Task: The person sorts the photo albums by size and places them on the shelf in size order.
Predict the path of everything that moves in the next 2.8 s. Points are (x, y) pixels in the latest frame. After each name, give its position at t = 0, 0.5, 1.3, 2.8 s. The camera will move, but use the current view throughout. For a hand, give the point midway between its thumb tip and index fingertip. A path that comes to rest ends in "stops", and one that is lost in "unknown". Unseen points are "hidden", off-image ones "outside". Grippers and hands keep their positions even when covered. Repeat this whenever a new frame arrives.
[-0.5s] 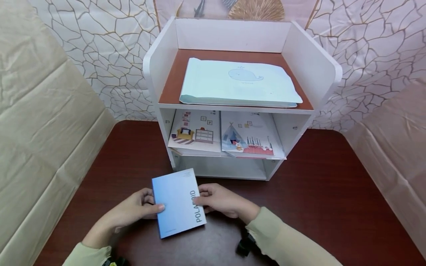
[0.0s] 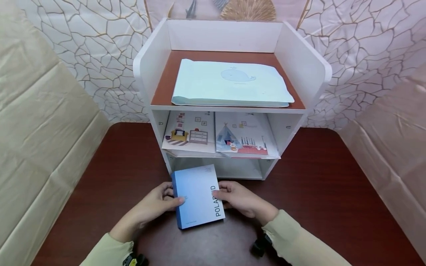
small blue Polaroid photo album: (198, 197) (205, 180) (203, 179) (195, 164)
left hand: (187, 190) (194, 186) (191, 186) (187, 172)
right hand: (214, 191) (223, 178) (216, 185) (210, 176)

